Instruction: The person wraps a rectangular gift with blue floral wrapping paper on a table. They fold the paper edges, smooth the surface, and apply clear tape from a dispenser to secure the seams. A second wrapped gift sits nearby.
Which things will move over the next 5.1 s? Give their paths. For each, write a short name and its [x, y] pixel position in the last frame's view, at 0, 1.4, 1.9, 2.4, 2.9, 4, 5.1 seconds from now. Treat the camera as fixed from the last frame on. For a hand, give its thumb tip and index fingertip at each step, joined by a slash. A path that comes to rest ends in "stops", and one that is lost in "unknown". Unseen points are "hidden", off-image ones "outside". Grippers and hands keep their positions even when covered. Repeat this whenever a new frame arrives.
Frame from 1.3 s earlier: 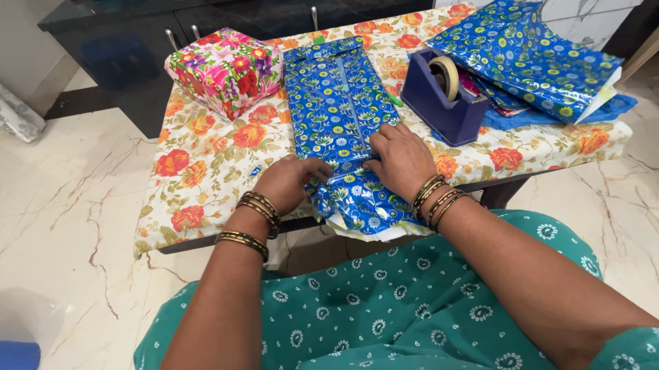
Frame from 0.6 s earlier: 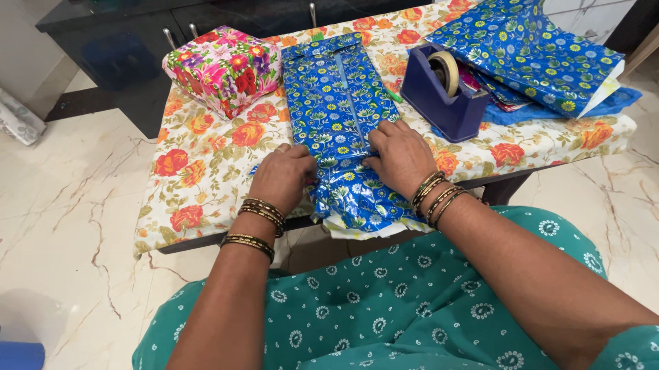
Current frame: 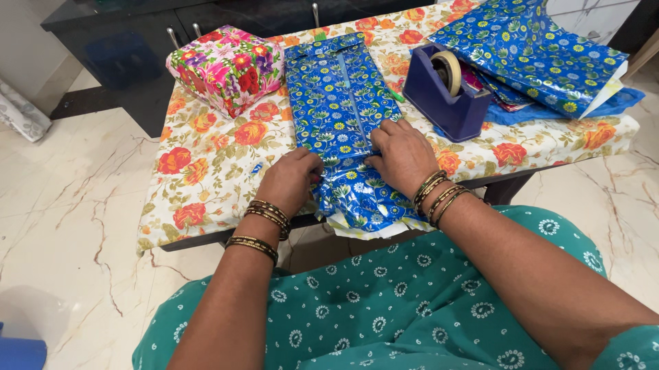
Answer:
left hand: [313, 174]/[317, 170] [313, 206]/[320, 175] [320, 198]/[316, 173] [311, 181]/[312, 173] [312, 179]/[312, 172] [311, 166]/[304, 163] [312, 166]/[307, 160]
right hand: [369, 164]/[377, 146] [368, 165]/[377, 147] [369, 165]/[377, 148] [373, 157]/[376, 151] [377, 154]/[378, 149] [387, 136]/[374, 133] [433, 174]/[425, 148]

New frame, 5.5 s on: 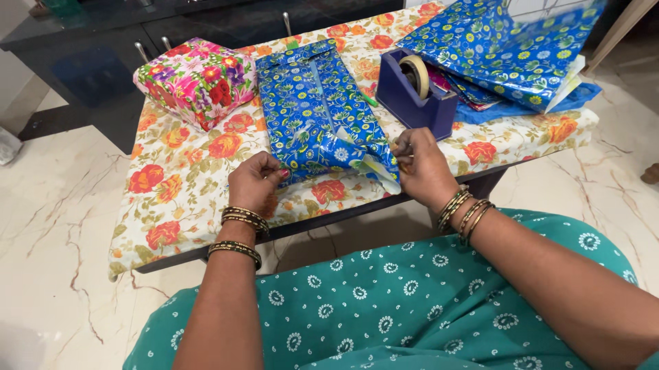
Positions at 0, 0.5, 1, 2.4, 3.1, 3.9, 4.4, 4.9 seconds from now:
left hand: [283, 175]/[280, 171] [286, 174]/[280, 171] [286, 177]/[280, 173] [296, 148]/[288, 166] [296, 166]/[299, 146] [275, 144]/[272, 139] [287, 160]/[275, 137] [287, 157]/[274, 119]
right hand: [399, 165]/[401, 145] [396, 160]/[398, 152] [385, 136]/[399, 137] [378, 149]/[400, 155] [380, 150]/[406, 156] [381, 149]/[402, 156] [377, 146]/[394, 154] [369, 129]/[382, 141]

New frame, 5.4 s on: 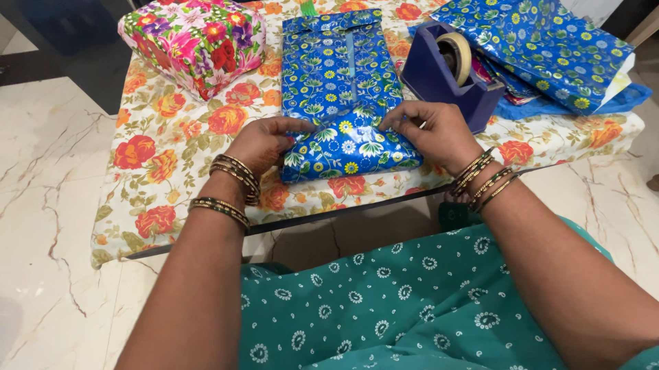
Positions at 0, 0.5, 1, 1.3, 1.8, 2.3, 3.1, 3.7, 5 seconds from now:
left hand: [296, 144]/[313, 128] [330, 161]/[300, 136] [329, 152]/[282, 103] [327, 142]/[285, 93] [322, 135]/[281, 100] [310, 128]/[316, 116] [314, 139]/[310, 121] [315, 134]/[308, 124] [312, 121]/[308, 112]
right hand: [396, 128]/[387, 127] [357, 159]/[389, 136] [353, 148]/[385, 125] [356, 146]/[380, 111] [367, 134]/[374, 106] [372, 134]/[366, 111] [374, 136]/[366, 102] [373, 134]/[370, 104] [378, 119]/[375, 110]

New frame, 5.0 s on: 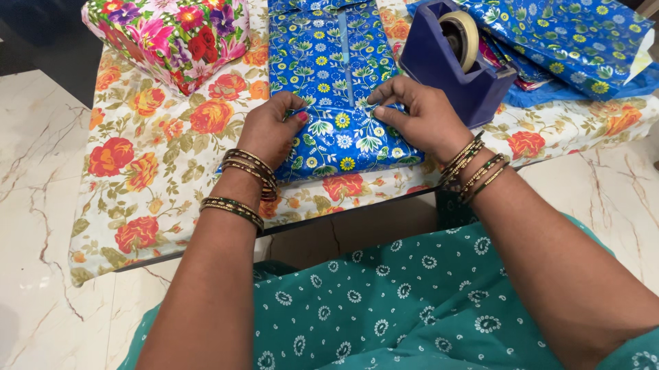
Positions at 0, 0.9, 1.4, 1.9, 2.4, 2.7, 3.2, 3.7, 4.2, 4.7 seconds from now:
left hand: [306, 115]/[302, 106] [271, 80]/[290, 101] [266, 98]/[258, 90] [296, 115]/[274, 132] [296, 106]/[291, 116] [284, 112]/[270, 95] [306, 130]/[296, 100] [301, 114]/[285, 115] [301, 120]/[292, 120] [302, 122]/[293, 121]
right hand: [378, 113]/[374, 102] [373, 114]/[374, 108] [376, 114]/[377, 107] [376, 115]/[376, 110] [376, 115]/[376, 110] [376, 116]/[376, 110] [376, 115]/[375, 110] [377, 116]/[376, 109] [375, 115]/[379, 104] [362, 113]/[368, 106]

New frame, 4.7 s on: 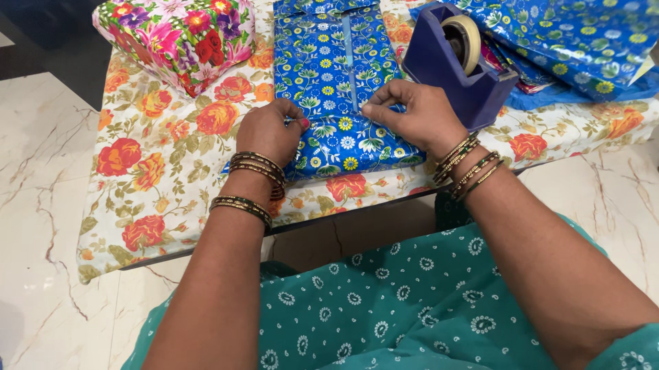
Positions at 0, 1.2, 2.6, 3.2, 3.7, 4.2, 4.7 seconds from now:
left hand: [306, 122]/[297, 121] [306, 123]/[298, 120] [306, 127]/[286, 126] [299, 125]/[283, 128] [294, 127]/[279, 122] [295, 115]/[289, 92] [372, 153]/[353, 117]

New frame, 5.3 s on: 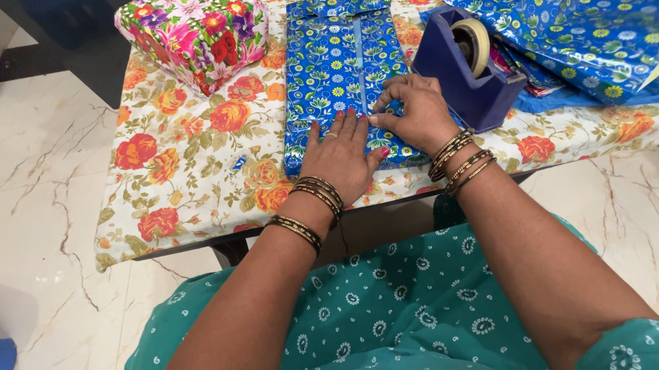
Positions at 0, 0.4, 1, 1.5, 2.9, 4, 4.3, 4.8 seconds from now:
rectangular gift in blue floral wrapping paper: [348, 80] [347, 79] [347, 79] [346, 79] [346, 81] [360, 74] stops
left hand: [383, 151]/[363, 117] [382, 149]/[362, 115] [385, 149]/[384, 110] [384, 149]/[387, 114] [383, 149]/[384, 119] [381, 144]/[382, 111] [380, 141]/[374, 104] [370, 126]/[352, 89]
right hand: [373, 123]/[380, 109] [393, 114]/[408, 106] [402, 112]/[407, 102] [400, 112]/[407, 103] [423, 98]/[410, 96] [426, 152]/[442, 151] stops

